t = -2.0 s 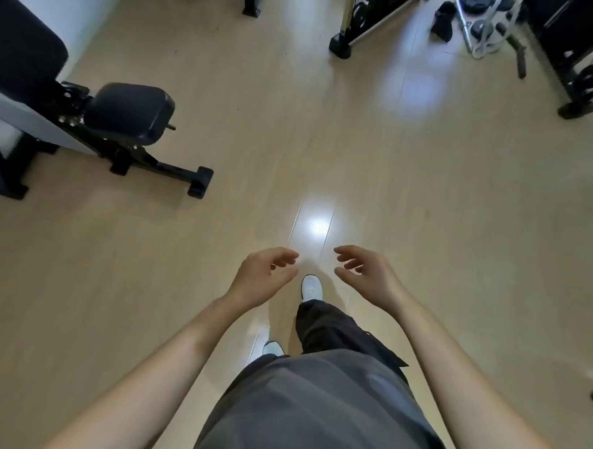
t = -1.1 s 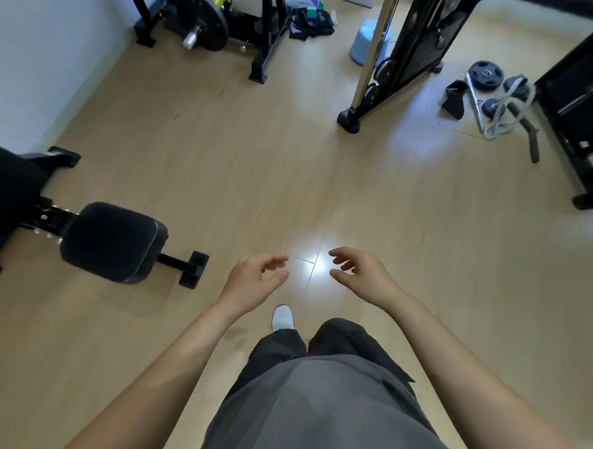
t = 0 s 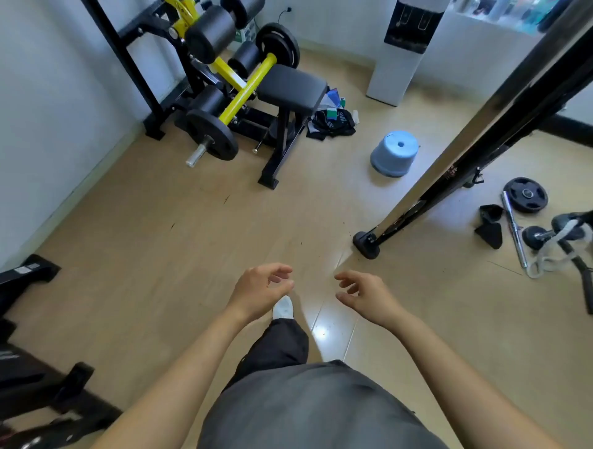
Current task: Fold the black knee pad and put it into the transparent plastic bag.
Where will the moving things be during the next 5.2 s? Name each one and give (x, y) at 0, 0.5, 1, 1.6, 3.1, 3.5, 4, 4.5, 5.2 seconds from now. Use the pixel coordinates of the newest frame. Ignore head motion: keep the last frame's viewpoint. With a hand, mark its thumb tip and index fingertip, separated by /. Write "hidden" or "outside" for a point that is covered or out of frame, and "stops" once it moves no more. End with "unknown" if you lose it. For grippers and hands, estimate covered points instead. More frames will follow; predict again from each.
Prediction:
transparent plastic bag: (323, 100) (323, 100) (323, 100) (323, 100) (309, 99) (307, 87) stops
green, white and blue wristband: (332, 114) (332, 114) (332, 114) (332, 114) (332, 114) (336, 115) (336, 122) (341, 133) (331, 118)
left hand: (292, 283)/(293, 273) (307, 150)/(308, 148) (323, 76)/(324, 74) (347, 11)/(346, 14) (332, 114)/(320, 116) (334, 119)/(328, 120) (341, 122)/(331, 119) (339, 132)/(335, 130) (334, 122)/(324, 119)
right hand: (338, 293)/(336, 278) (337, 163)/(337, 158) (354, 78)/(353, 78) (377, 4)/(375, 4) (330, 107)/(322, 101) (322, 86)/(318, 82) (339, 103)/(334, 99) (347, 114)/(341, 112) (333, 108)/(332, 107)

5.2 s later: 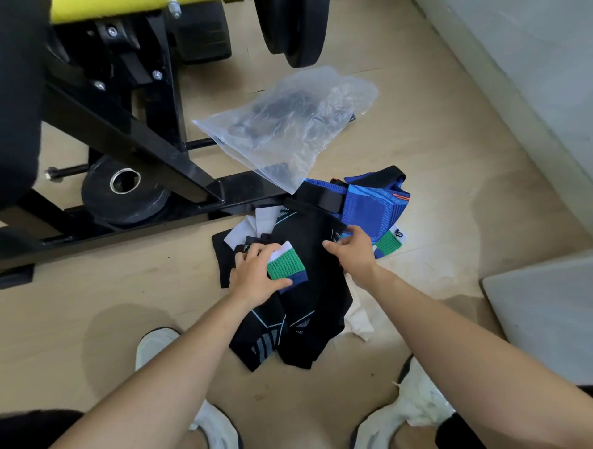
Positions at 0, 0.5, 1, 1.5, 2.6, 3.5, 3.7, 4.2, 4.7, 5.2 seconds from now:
black knee pad with light blue pattern: (313, 259) (352, 220) (308, 215) (308, 300) (381, 200) (272, 256) (276, 268) (279, 272) (292, 271) (290, 271)
black knee pad with light blue pattern: (259, 310) (239, 321) (214, 335) (229, 298) (274, 271) (248, 304) (275, 277) (277, 275) (290, 275) (288, 275)
green, white and blue wristband: (286, 265) (258, 298) stops
left hand: (290, 280)/(278, 247) (255, 263)/(239, 241) (231, 265)/(220, 276) (246, 216)/(257, 198) (233, 245)/(226, 242) (215, 233)/(218, 235) (224, 278)/(223, 283) (232, 283)/(230, 281) (234, 271)/(233, 273) (243, 273)/(236, 268)
right hand: (324, 244)/(337, 236) (396, 174)/(394, 172) (329, 248)/(325, 239) (322, 261)/(317, 261) (401, 209)/(391, 180) (346, 251)/(351, 248) (341, 238)/(346, 225) (334, 266)/(342, 262) (353, 268)/(363, 272) (348, 265)/(350, 261)

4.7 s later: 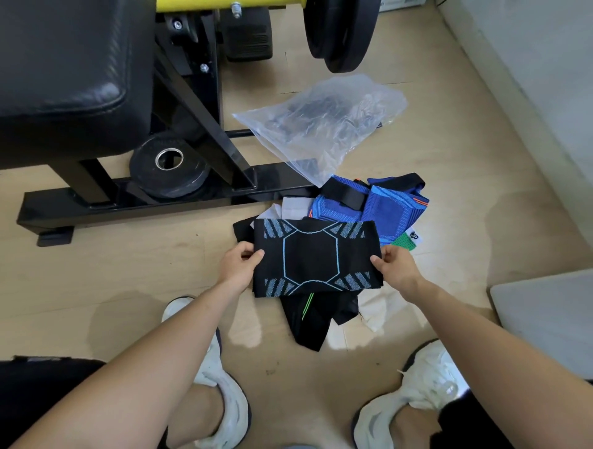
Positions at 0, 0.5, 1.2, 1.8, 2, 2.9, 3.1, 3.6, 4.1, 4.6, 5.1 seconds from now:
transparent plastic bag: (322, 125) (322, 125) (322, 125) (322, 125) (322, 125) (322, 125) (322, 125) (322, 125) (322, 125) (330, 126) (343, 134)
black knee pad with light blue pattern: (313, 257) (312, 257) (329, 240) (330, 251) (328, 253) (321, 260) (319, 260) (328, 245) (365, 221) (386, 216) (392, 217)
black knee pad with light blue pattern: (313, 259) (312, 258) (330, 240) (331, 251) (329, 253) (322, 260) (320, 260) (330, 245) (368, 219) (391, 212) (397, 213)
left hand: (260, 251)/(258, 253) (268, 254)/(262, 250) (334, 248)/(329, 227) (309, 232)/(304, 228) (319, 248)/(318, 239) (315, 276)/(314, 227) (310, 276)/(309, 228) (318, 248)/(327, 233) (302, 189)/(307, 171) (306, 181)/(314, 176) (308, 175)/(309, 167)
right hand: (370, 261)/(380, 265) (367, 256)/(369, 253) (338, 243)/(332, 231) (348, 246)/(342, 232) (348, 247)/(347, 238) (335, 278)/(340, 233) (329, 280)/(329, 234) (330, 250)/(347, 210) (368, 222)/(378, 202) (389, 213)/(400, 197) (395, 215)/(409, 199)

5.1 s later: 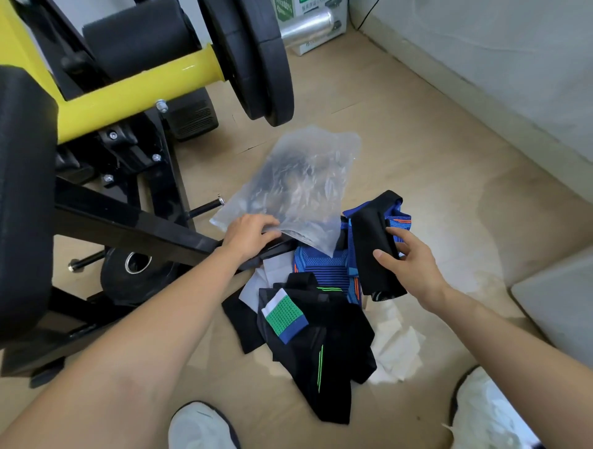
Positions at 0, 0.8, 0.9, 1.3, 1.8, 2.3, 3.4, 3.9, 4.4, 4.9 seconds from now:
transparent plastic bag: (295, 188) (339, 228) (356, 246) (417, 324) hidden hidden hidden hidden hidden hidden
black knee pad with light blue pattern: (374, 253) (440, 235) (419, 265) (393, 298) (409, 250) (420, 222) (440, 221) (453, 187) (488, 189) (451, 237)
black knee pad with light blue pattern: (374, 253) (440, 235) (419, 265) (393, 298) (409, 250) (420, 222) (440, 221) (453, 187) (488, 189) (451, 237)
left hand: (278, 232)/(277, 224) (324, 205)/(321, 204) (328, 211)/(327, 211) (320, 208)/(323, 212) (289, 150)/(278, 129) (354, 179)/(349, 207) (310, 151)/(310, 106) (307, 106)/(350, 62) (267, 172)/(291, 64) (286, 214)/(293, 145)
right hand: (376, 251)/(385, 229) (458, 254)/(440, 216) (455, 282)/(422, 249) (436, 295)/(401, 281) (437, 270)/(415, 239) (435, 240)/(423, 201) (451, 222)/(464, 151) (460, 177)/(450, 99) (496, 164)/(503, 144) (459, 223)/(452, 215)

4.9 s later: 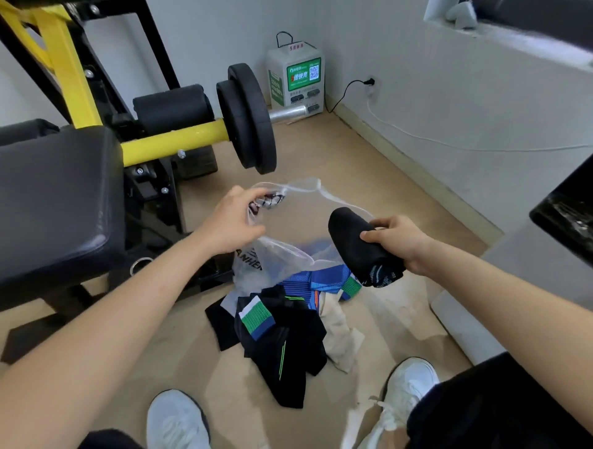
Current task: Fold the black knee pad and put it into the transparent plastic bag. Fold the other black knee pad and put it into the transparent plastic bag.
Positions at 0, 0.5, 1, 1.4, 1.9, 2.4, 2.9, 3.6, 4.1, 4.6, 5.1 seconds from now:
transparent plastic bag: (292, 236) (296, 254) (287, 255) (293, 255) (302, 247) (326, 238) (312, 237) (306, 194) (289, 187) (272, 222) (265, 231)
black knee pad with light blue pattern: (361, 246) (347, 262) (317, 256) (305, 254) (310, 247) (319, 233) (306, 243) (291, 225) (284, 201) (273, 224) (266, 223)
black knee pad with light blue pattern: (361, 246) (347, 262) (317, 256) (305, 254) (310, 247) (319, 233) (306, 243) (291, 225) (284, 201) (273, 224) (266, 223)
left hand: (263, 225)/(270, 187) (297, 269)/(289, 229) (291, 259)/(261, 233) (278, 265)/(270, 224) (286, 246)/(282, 210) (306, 237)/(293, 203) (292, 243)/(284, 206) (293, 167)/(303, 129) (264, 171)/(296, 146) (257, 228)/(261, 217) (231, 230)/(241, 192)
right hand: (364, 237)/(363, 234) (345, 251)/(343, 238) (316, 252)/(316, 239) (307, 248)/(312, 238) (308, 255)/(315, 239) (313, 239)/(325, 224) (322, 237)/(315, 231) (362, 195)/(352, 175) (306, 220)/(323, 209) (298, 215)/(296, 207) (292, 230)/(279, 206)

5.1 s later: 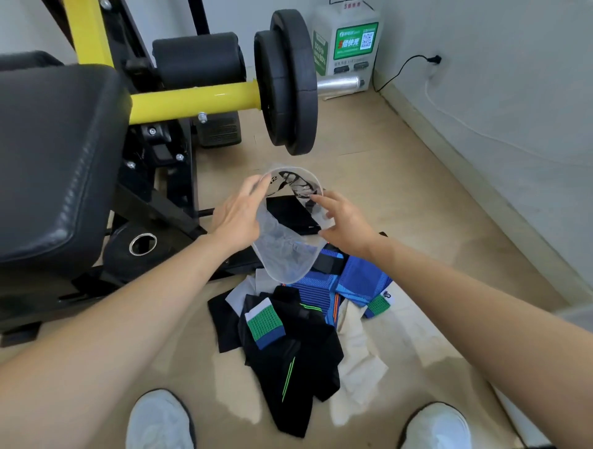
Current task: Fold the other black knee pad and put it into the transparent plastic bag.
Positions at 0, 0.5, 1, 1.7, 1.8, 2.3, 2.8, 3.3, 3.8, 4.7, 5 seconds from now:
green, white and blue wristband: (265, 323) (265, 323) (261, 326) (231, 325) (231, 325) (231, 325) (231, 325) (231, 325) hidden hidden hidden
black knee pad with green stripes and strap: (293, 361) (293, 361) (286, 369) (308, 348) (308, 348) (300, 332) (308, 336) (311, 304) (293, 333) (240, 325) (236, 329)
left hand: (250, 219)/(269, 174) (278, 315)/(280, 302) (261, 337)/(264, 318) (286, 335)/(274, 295) (286, 331)/(276, 300) (281, 308)/(284, 299) (309, 329)/(309, 319) (262, 286)/(260, 292) (310, 313)/(307, 288) (227, 282)/(231, 278) (234, 285)/(237, 283)
right hand: (324, 230)/(312, 198) (331, 316)/(333, 297) (322, 345)/(320, 332) (377, 292)/(372, 288) (361, 304)/(362, 292) (331, 319)/(338, 289) (334, 297)/(337, 299) (375, 286)/(371, 280) (318, 311)/(323, 310) (357, 336)/(346, 330) (347, 341)/(347, 320)

